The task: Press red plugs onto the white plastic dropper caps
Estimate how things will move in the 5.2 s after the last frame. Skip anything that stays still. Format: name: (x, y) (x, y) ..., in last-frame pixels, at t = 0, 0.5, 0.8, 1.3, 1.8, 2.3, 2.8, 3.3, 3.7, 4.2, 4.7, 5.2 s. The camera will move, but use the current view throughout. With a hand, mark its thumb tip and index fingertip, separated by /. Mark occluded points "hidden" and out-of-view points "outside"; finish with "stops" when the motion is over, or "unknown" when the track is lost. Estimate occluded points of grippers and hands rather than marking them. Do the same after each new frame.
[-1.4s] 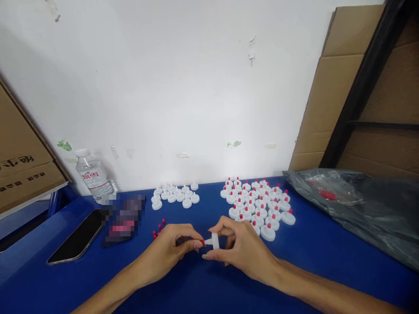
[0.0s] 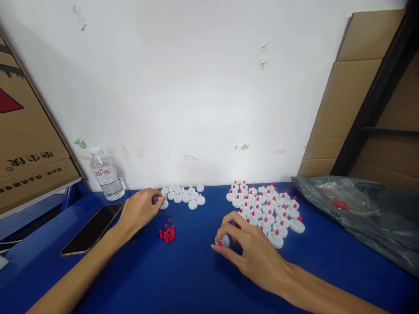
white dropper cap: (224, 241) (231, 229) stops
white dropper cap: (163, 203) (167, 198) (204, 231) (219, 239) (216, 241) (216, 239) (219, 232) (217, 238) (217, 242) (217, 246) stops
small red plug: (219, 243) hidden hidden hidden hidden hidden hidden hidden hidden (235, 222) stops
small red plug: hidden hidden hidden hidden hidden hidden hidden (204, 235) (205, 240) (206, 243) (207, 246) (209, 245)
left hand: (164, 196)/(161, 199) (168, 191)/(165, 197) (202, 222)/(197, 228) (178, 200)/(180, 204) (171, 215)/(172, 218) (176, 209)/(177, 212) (199, 233)/(212, 229) (204, 237)/(212, 230) (203, 241)/(208, 245) (199, 241)/(205, 255) (197, 245)/(206, 258) (203, 244)/(207, 252)
right hand: (216, 244)/(219, 245) (236, 227)/(218, 216) (213, 248)/(212, 215) (217, 248)/(223, 239) (216, 253)/(218, 238) (215, 251)/(218, 238) (214, 241)/(221, 230) (211, 250)/(217, 236) (211, 254)/(217, 238) (212, 258)/(214, 242) (212, 262)/(214, 246) (208, 263)/(213, 246)

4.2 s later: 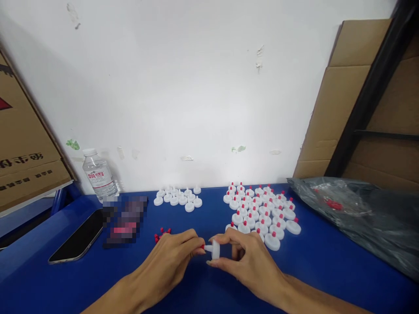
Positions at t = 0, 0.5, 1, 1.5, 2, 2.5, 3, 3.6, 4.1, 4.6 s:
white dropper cap: (214, 249) (215, 253) (213, 252) (207, 259) (216, 232) stops
white dropper cap: (189, 207) (189, 207) (189, 207) (189, 207) (189, 207) (193, 209) (203, 243) (209, 253) (208, 254) (215, 247)
small red plug: (202, 247) (204, 250) (205, 249) (204, 251) (217, 225) stops
left hand: (196, 245)/(202, 259) (193, 249)/(203, 262) (200, 247)/(204, 256) (208, 254)/(205, 259) (186, 223)/(193, 205) (184, 223)/(197, 204) (201, 235)/(204, 239) (173, 215)/(171, 221) (163, 225)/(160, 231) (195, 226)/(198, 226)
right hand: (208, 262)/(211, 246) (208, 267)/(211, 250) (205, 267)/(210, 249) (202, 277)/(207, 257) (213, 255)/(206, 237) (212, 258)/(206, 255) (206, 264)/(206, 225) (205, 261)/(209, 254) (205, 264)/(208, 256) (213, 245)/(218, 254)

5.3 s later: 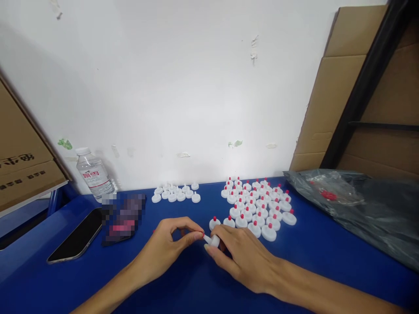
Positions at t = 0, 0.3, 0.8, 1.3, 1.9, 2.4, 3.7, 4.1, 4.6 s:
white dropper cap: (213, 242) (214, 242) (216, 245) (214, 247) (211, 244) (202, 234) (211, 212) stops
white dropper cap: (194, 186) (194, 186) (194, 186) (194, 186) (194, 186) (194, 186) (194, 178) (206, 225) (202, 245)
small red plug: (202, 234) (202, 239) (205, 244) hidden hidden (200, 228) (210, 206) stops
left hand: (204, 231)/(206, 237) (204, 237)/(203, 244) (204, 244)/(198, 266) (210, 254)/(206, 273) (208, 232)/(204, 249) (198, 231)/(197, 235) (197, 176)/(195, 171) (201, 220)/(196, 235) (180, 208)/(177, 227)
right hand: (208, 248)/(217, 253) (210, 245)/(218, 252) (213, 245)/(219, 255) (213, 248)/(217, 254) (211, 255)/(206, 245) (210, 265)/(203, 258) (207, 247)/(200, 225) (202, 255)/(199, 222) (198, 262)/(203, 256)

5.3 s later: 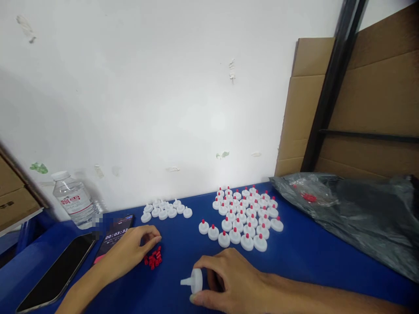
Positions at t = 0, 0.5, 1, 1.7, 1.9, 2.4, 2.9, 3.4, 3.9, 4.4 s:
white dropper cap: (195, 281) (194, 290) (195, 298) (207, 267) (212, 269) (215, 260) (215, 270) (213, 278) (208, 281) (208, 268)
small red plug: hidden hidden (146, 262) (186, 234) (197, 252) (201, 260) (201, 269) (200, 282) (202, 282) (207, 263)
left hand: (163, 235)/(159, 246) (139, 260)/(148, 248) (153, 261)/(149, 262) (185, 238)/(193, 229) (196, 252)/(204, 248) (203, 261)/(210, 255) (202, 268)/(203, 276) (204, 278)/(195, 303) (204, 280)/(193, 300) (199, 264)/(202, 275)
right hand: (194, 307)/(194, 280) outside/(194, 287) outside/(193, 295) (205, 264)/(218, 284) (207, 268)/(228, 278) (211, 253)/(227, 273) (212, 269)/(227, 281) (213, 290)/(220, 288) (207, 296)/(211, 280) (216, 295)/(213, 293)

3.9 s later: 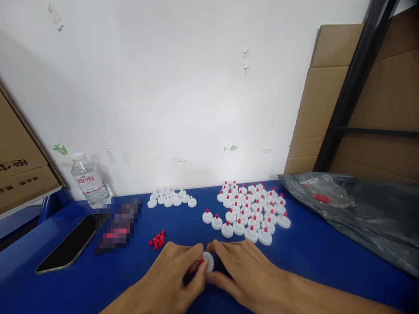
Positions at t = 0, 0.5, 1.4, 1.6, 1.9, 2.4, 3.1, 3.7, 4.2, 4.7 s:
white dropper cap: (208, 262) (208, 250) (216, 230) (215, 229) (215, 229) hidden hidden hidden hidden hidden
white dropper cap: (192, 202) (192, 202) (192, 202) (192, 202) (192, 202) (192, 202) (192, 205) (188, 226) (211, 252) (211, 255)
small red plug: (202, 261) (208, 244) (216, 225) (215, 223) (215, 223) hidden hidden hidden hidden hidden
left hand: (204, 262)/(191, 278) (199, 246)/(202, 258) (182, 217)/(189, 200) (185, 220)/(194, 201) (189, 227)/(198, 205) (191, 230)/(199, 208) (183, 227)/(186, 225) (189, 220)/(190, 222) (203, 244)/(209, 250) (164, 221)/(160, 229)
right hand: (206, 277)/(211, 264) (214, 278)/(212, 276) (218, 255)/(209, 236) (219, 252)/(210, 248) (219, 251)/(208, 248) (218, 252)/(205, 240) (219, 255)/(205, 246) (219, 254)/(204, 245) (211, 262)/(207, 254) (213, 264)/(210, 253)

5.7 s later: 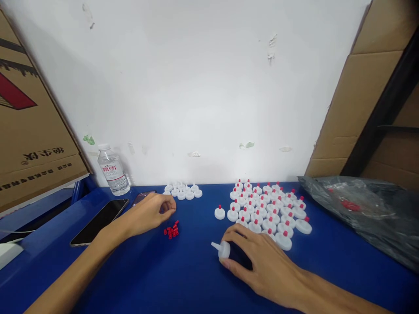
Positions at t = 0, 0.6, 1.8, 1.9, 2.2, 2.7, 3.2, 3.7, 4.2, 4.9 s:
white dropper cap: (223, 250) (226, 246) (227, 253) (226, 252) (224, 250) (219, 247) (226, 226) stops
white dropper cap: (181, 195) (181, 195) (181, 195) (181, 195) (181, 195) (181, 195) (181, 195) (181, 195) (184, 206) (227, 256)
small red plug: hidden (219, 242) (218, 251) (218, 250) (219, 246) (219, 240) (226, 219) (227, 216) stops
left hand: (176, 211)/(174, 216) (206, 240)/(223, 246) (219, 252)/(215, 264) (219, 251)/(221, 259) (221, 251)/(224, 258) (195, 215)/(197, 219) (182, 207)/(185, 205) (174, 207)/(185, 186) (182, 200)/(189, 192) (218, 250)/(228, 250)
right hand: (226, 259)/(222, 246) (227, 256)/(225, 243) (231, 262)/(229, 261) (230, 261)/(227, 257) (225, 268)/(217, 239) (225, 285)/(218, 275) (231, 250)/(222, 235) (230, 248)/(222, 233) (230, 249)/(221, 232) (224, 271)/(227, 262)

